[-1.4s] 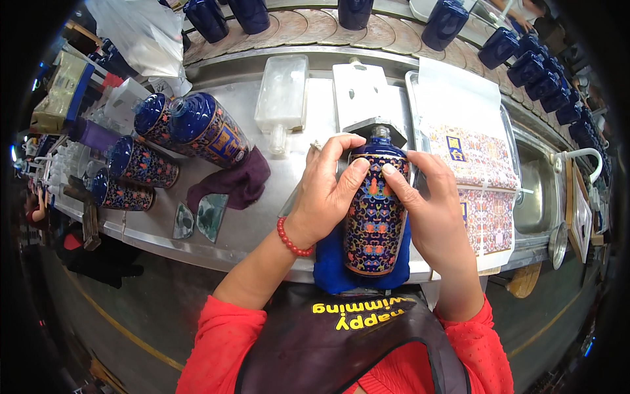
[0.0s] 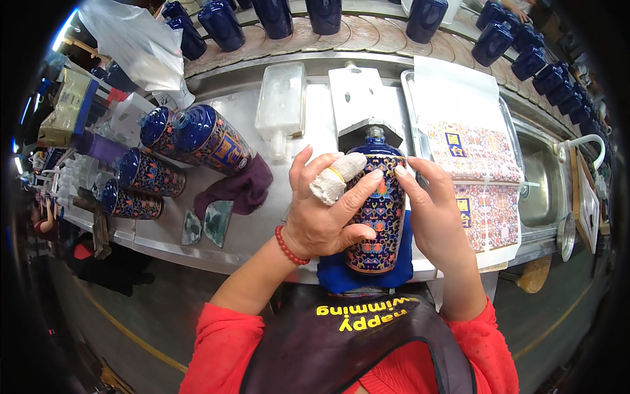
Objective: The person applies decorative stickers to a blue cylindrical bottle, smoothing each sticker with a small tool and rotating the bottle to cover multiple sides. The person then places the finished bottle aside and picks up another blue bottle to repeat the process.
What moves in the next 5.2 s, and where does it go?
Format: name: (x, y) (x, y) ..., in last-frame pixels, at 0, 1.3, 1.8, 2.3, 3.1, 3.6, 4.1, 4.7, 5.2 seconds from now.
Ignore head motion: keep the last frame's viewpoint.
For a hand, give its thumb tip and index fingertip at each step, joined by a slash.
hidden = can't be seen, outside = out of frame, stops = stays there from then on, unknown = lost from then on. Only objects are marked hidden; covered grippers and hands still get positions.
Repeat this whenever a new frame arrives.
black rectangular squeegee: hidden (398, 184) (412, 167) (430, 180) (430, 182) (433, 181) (413, 156) stops
left hand: (379, 239)/(375, 175) (362, 227)/(356, 172) (370, 236)/(367, 189) (383, 243)/(387, 180) (373, 217)/(366, 163) (375, 212)/(367, 156) (374, 214)/(364, 157) (376, 215)/(364, 157) (376, 220)/(364, 155)
right hand: (415, 202)/(396, 171) (414, 186)/(405, 178) (406, 171)/(402, 156) (424, 180)/(425, 170) (424, 183)/(426, 170) (429, 180)/(428, 166) (415, 173)/(388, 154) (413, 176)/(387, 156) (418, 176)/(395, 152)

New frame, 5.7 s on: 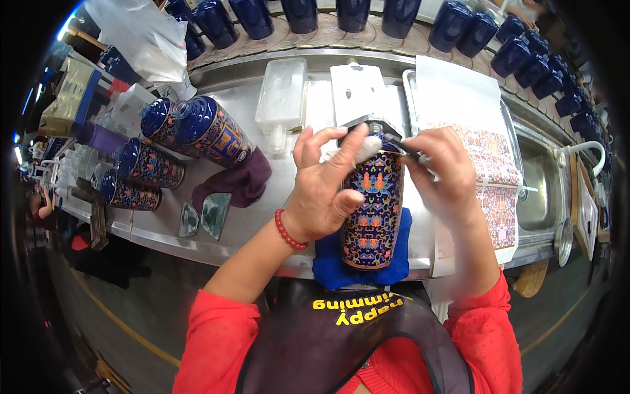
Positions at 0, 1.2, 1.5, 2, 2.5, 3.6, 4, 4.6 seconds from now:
black rectangular squeegee: (413, 155) (415, 196) (395, 256) (375, 272) (407, 215) (415, 206) (415, 208) (388, 182)
left hand: (367, 204)/(359, 130) (361, 261)/(339, 207) (373, 259)/(339, 202) (371, 257)/(337, 197) (369, 257)/(333, 196) (368, 252)/(371, 184) (370, 237)/(378, 182) (369, 256)/(377, 224)
right hand: (411, 164)/(411, 150) (390, 233)/(381, 223) (397, 258)/(389, 252) (399, 271)/(386, 270) (405, 222)/(409, 205) (413, 198)/(417, 191) (414, 202)/(416, 193) (403, 166)/(401, 142)

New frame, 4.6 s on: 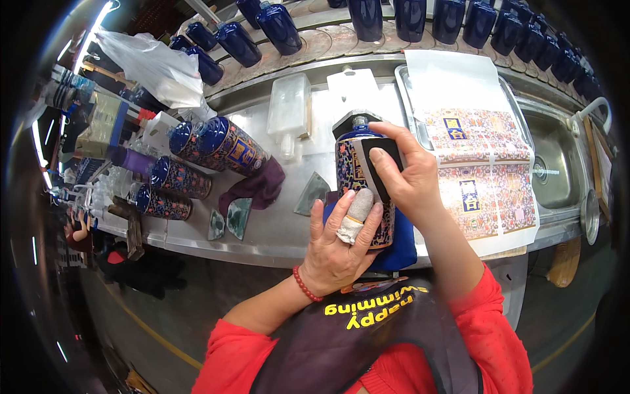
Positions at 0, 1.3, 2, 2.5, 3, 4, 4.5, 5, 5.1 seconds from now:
black rectangular squeegee: (378, 167) (406, 163) (373, 225) (416, 198) (399, 199) hidden hidden hidden hidden
left hand: (377, 244)/(376, 209) (373, 248)/(342, 199) (375, 243)/(340, 187) (374, 247)/(357, 188) (376, 249)/(366, 188) (347, 213)/(366, 205) (345, 211)/(366, 209) (334, 212)/(359, 202) (335, 213)/(362, 203)
right hand: (388, 150)/(385, 129) (402, 151)/(403, 141) (384, 237)/(376, 229) (412, 192)/(414, 180) (398, 220)/(379, 195) (413, 217)/(394, 190) (414, 216)/(396, 191) stops

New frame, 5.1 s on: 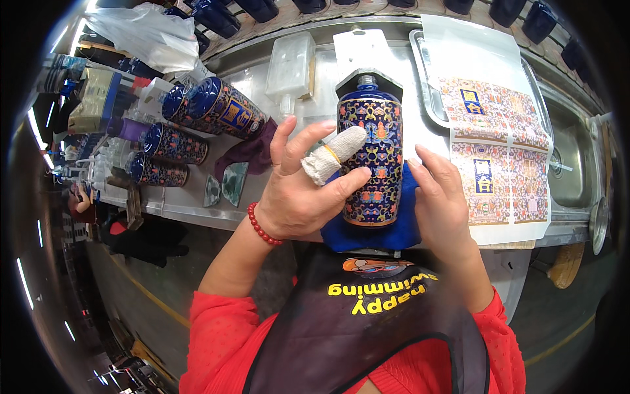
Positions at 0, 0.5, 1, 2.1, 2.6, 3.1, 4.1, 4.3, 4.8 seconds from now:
black rectangular squeegee: hidden (431, 180) (420, 186) (420, 185) (419, 185) (419, 185) (419, 184) (417, 187) (416, 161)
left hand: (335, 183)/(366, 173) (337, 186)/(366, 175) (364, 172)/(354, 138) (364, 169)/(356, 135) (359, 166)/(354, 132) (360, 165)/(355, 131) (362, 168)/(355, 131) (365, 168)/(356, 130) (366, 172)/(357, 132)
right hand: (424, 191)/(409, 160) (430, 187)/(430, 158) (420, 191)/(429, 162) (420, 191)/(425, 162) (416, 193)/(424, 164) unknown

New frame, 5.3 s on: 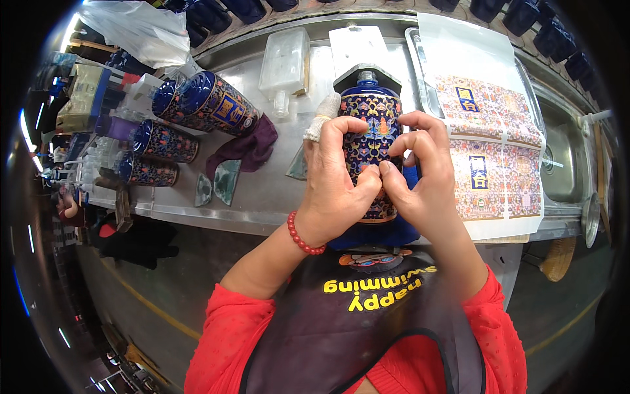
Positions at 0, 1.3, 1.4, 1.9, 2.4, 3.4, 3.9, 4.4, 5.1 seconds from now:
small green fan-shaped scraper: (203, 191) (203, 191) (203, 191) (203, 191) (203, 191) (203, 191) (202, 190) (201, 190) (222, 184)
left hand: (363, 166)/(356, 126) (363, 164)/(357, 129) (363, 164)/(359, 131) (361, 198)/(378, 176) (363, 195)/(379, 172) (367, 200)/(382, 173) (241, 181)/(216, 173) (231, 178)/(208, 169) (244, 164)/(234, 165)
right hand: (389, 165)/(396, 153) (403, 180)/(393, 167) (404, 178)/(393, 165) (408, 176)/(390, 157) (420, 176)/(417, 137) (425, 176)/(418, 144) (433, 171)/(430, 143) (433, 188)/(436, 161) (445, 197)/(447, 168)

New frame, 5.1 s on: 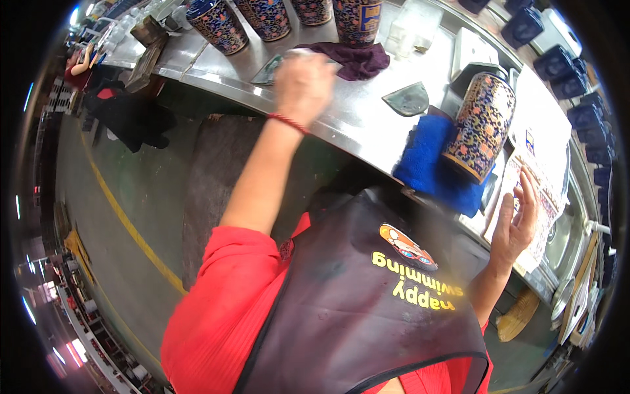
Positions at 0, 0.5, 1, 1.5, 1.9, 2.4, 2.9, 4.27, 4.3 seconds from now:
large green fan-shaped scraper: (318, 67) (320, 67) (547, 196) (501, 174) (497, 170) (496, 170) (498, 171) (508, 169) (508, 169)
left hand: (338, 70)/(322, 67) (288, 55)/(306, 59) (501, 195)/(518, 184) (480, 129)/(478, 95) (480, 132)/(482, 97) (478, 134)/(481, 98) (480, 133)/(481, 98) (470, 134)/(475, 128) (470, 134)/(474, 128)
right hand: (509, 194)/(523, 172) (490, 198)/(504, 170) (519, 215)/(522, 174) (477, 194)/(500, 161) (472, 193)/(497, 156) (471, 195)/(497, 156) (473, 193)/(498, 157) (497, 174)/(493, 157) (496, 174)/(493, 157)

